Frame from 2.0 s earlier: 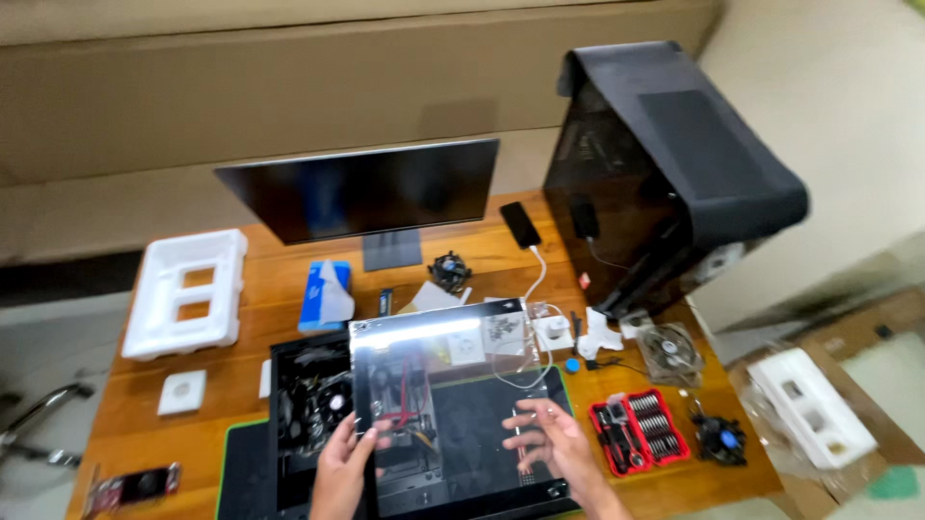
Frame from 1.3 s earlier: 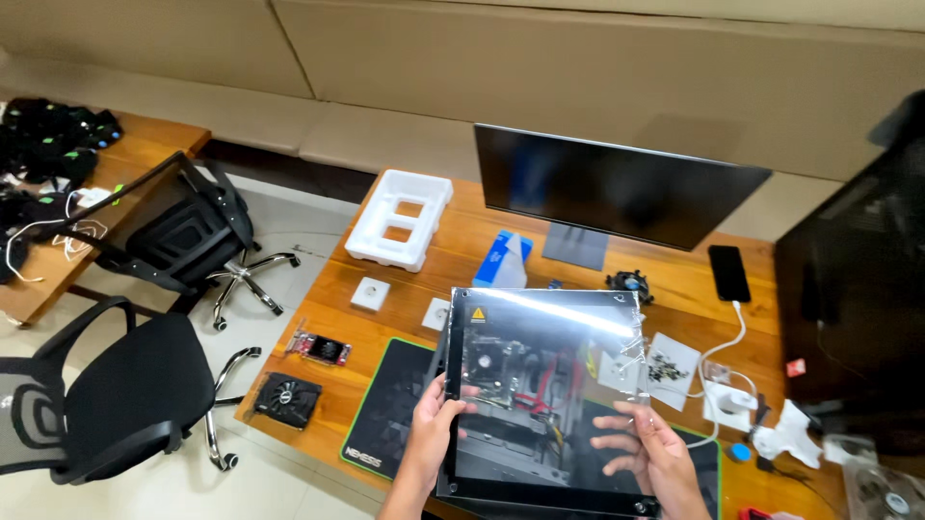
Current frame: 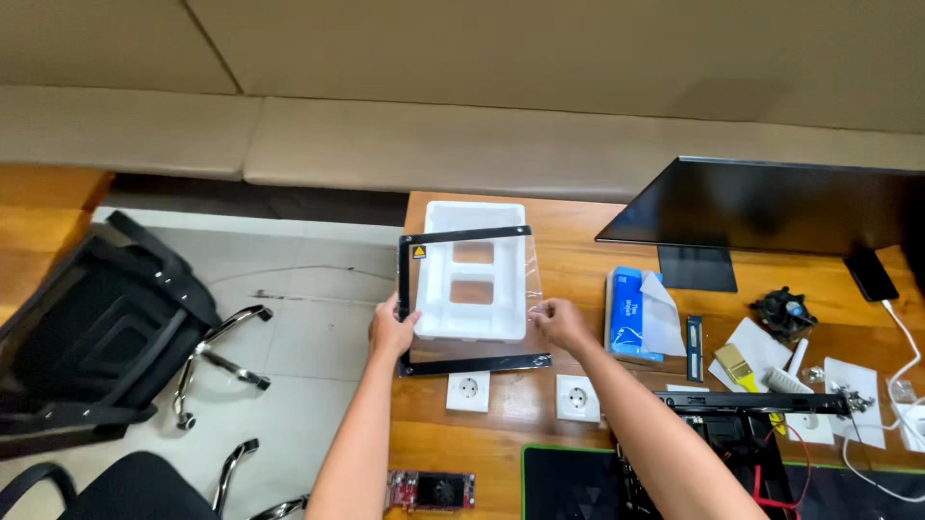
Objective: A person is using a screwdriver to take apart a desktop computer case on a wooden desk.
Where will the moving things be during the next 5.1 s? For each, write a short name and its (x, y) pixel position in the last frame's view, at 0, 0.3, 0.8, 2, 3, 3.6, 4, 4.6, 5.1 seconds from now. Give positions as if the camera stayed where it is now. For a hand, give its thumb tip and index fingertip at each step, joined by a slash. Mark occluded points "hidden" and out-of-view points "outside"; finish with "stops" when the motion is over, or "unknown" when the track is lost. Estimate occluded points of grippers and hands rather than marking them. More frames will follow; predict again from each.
left hand: (418, 315)/(399, 296) (417, 300)/(401, 282) (410, 305)/(396, 288) outside/(655, 502) outside/(642, 513) outside outside outside outside
right hand: (532, 317)/(534, 314) (527, 314)/(530, 309) (530, 319)/(541, 308) outside outside outside outside outside outside

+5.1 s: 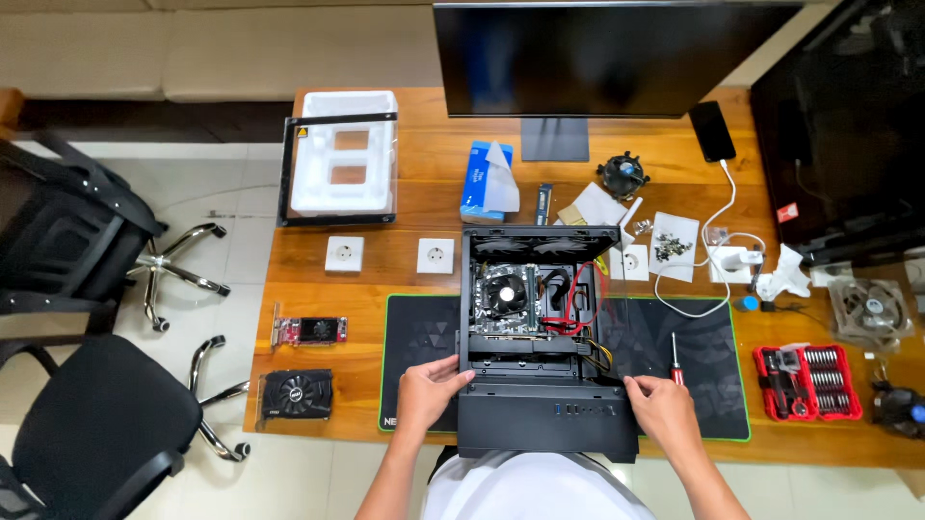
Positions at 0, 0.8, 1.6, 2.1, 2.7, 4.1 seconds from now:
red-handled screwdriver: (676, 371) (676, 371) (678, 379) (676, 377) (670, 378) (460, 376)
left hand: (474, 375)/(458, 360) (439, 372)/(443, 370) (464, 356)/(459, 351) (462, 359)/(458, 355) (460, 359)/(456, 356) (444, 354)/(450, 349)
right hand: (629, 380)/(626, 388) (516, 375)/(515, 377) (668, 400)/(681, 398) (671, 394)/(682, 390) (668, 391)/(681, 393) (454, 388)/(462, 373)

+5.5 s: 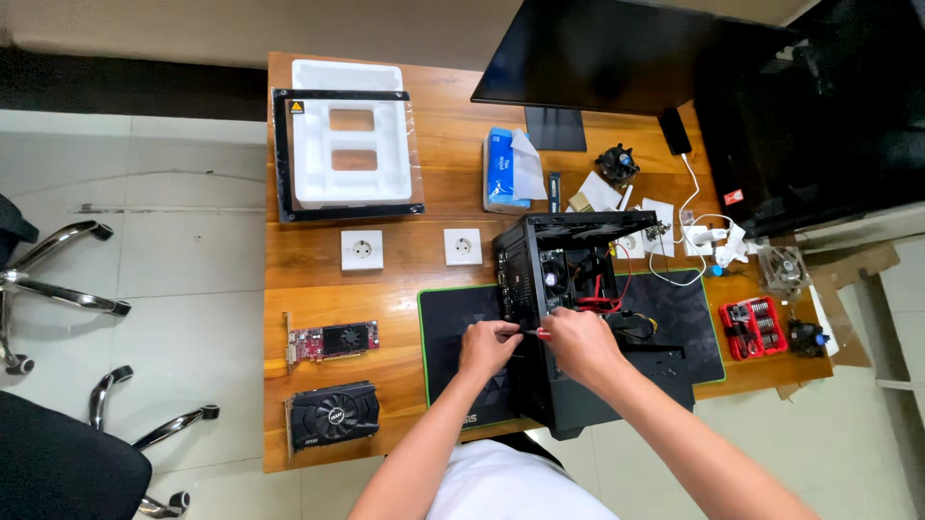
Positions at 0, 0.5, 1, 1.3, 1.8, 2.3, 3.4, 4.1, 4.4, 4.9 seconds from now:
right hand: (556, 344)/(548, 332) (544, 329)/(561, 326) (544, 334)/(560, 328) (549, 338)/(555, 333) (544, 332)/(560, 333) (541, 333)/(560, 327) (541, 348)/(541, 328) (539, 336)/(560, 336) (546, 342)/(545, 343) (547, 337)/(551, 326)

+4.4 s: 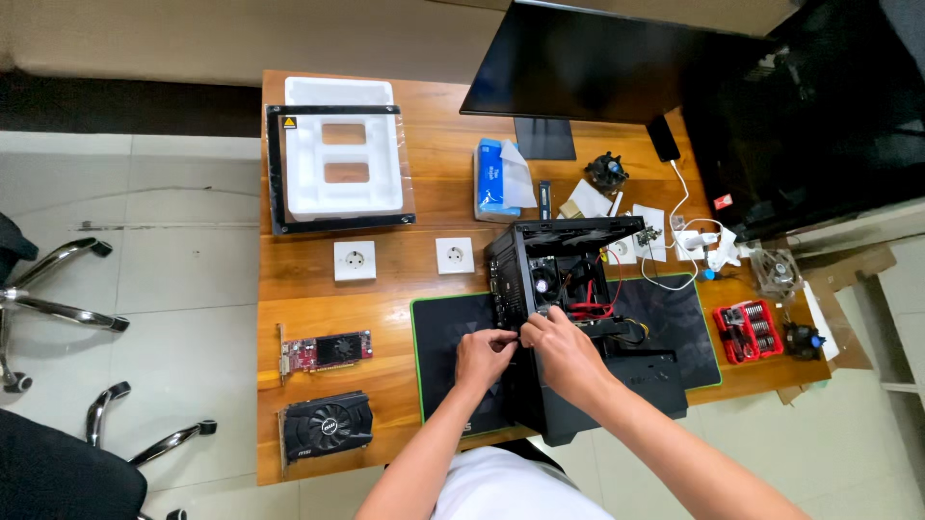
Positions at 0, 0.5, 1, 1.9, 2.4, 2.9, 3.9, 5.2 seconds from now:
red-handled screwdriver: (528, 337) (533, 338) (531, 339) (532, 338) (533, 339) (529, 339) (452, 388) (475, 380)
left hand: (513, 343)/(516, 333) (514, 344)/(516, 333) (514, 344)/(516, 334) (514, 345)/(516, 335) (514, 348)/(515, 336) (515, 348)/(515, 335) (447, 358)/(464, 372) (472, 351)/(488, 365)
right hand: (535, 346)/(533, 348) (536, 342)/(540, 331) (535, 339)/(541, 330) (531, 338)/(544, 336) (531, 341)/(547, 325) (560, 358)/(536, 349) (517, 335)/(518, 342) (525, 351)/(526, 348)

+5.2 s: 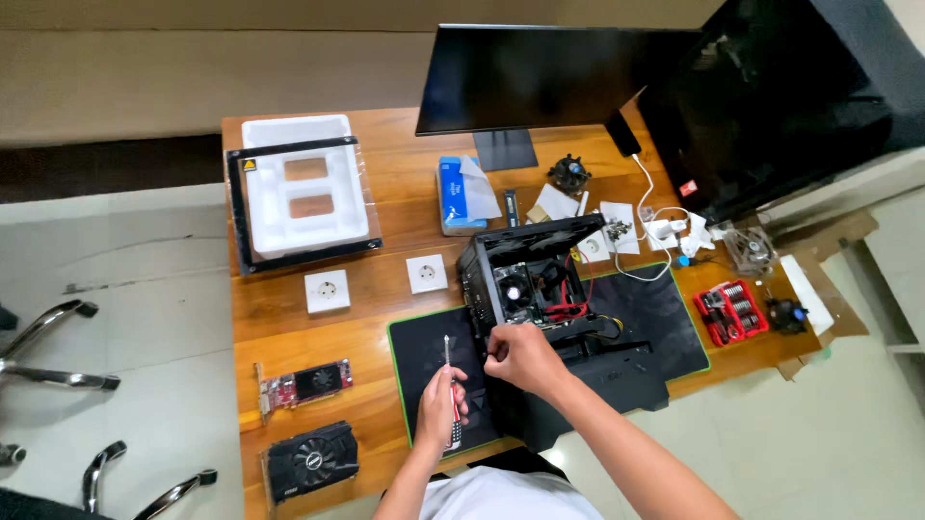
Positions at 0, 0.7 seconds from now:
red-handled screwdriver: (452, 396) (518, 358)
left hand: (446, 368)/(465, 379) (519, 347)/(534, 355)
right hand: (495, 361)/(496, 358) (651, 283)/(649, 282)

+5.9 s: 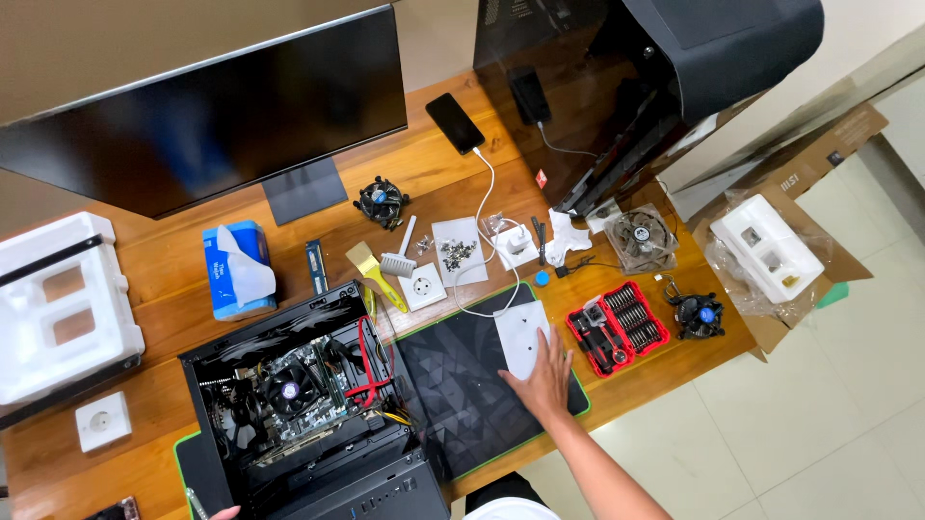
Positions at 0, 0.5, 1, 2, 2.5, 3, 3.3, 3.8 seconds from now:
red-handled screwdriver: hidden hidden (243, 488) (332, 509) outside (235, 498) (227, 495) (264, 480)
right hand: (501, 374)/(539, 329) (515, 370)/(542, 327) (518, 368)/(533, 339) outside/(344, 491) outside (218, 516)/(253, 517) (219, 510)/outside (254, 499)/(271, 511)

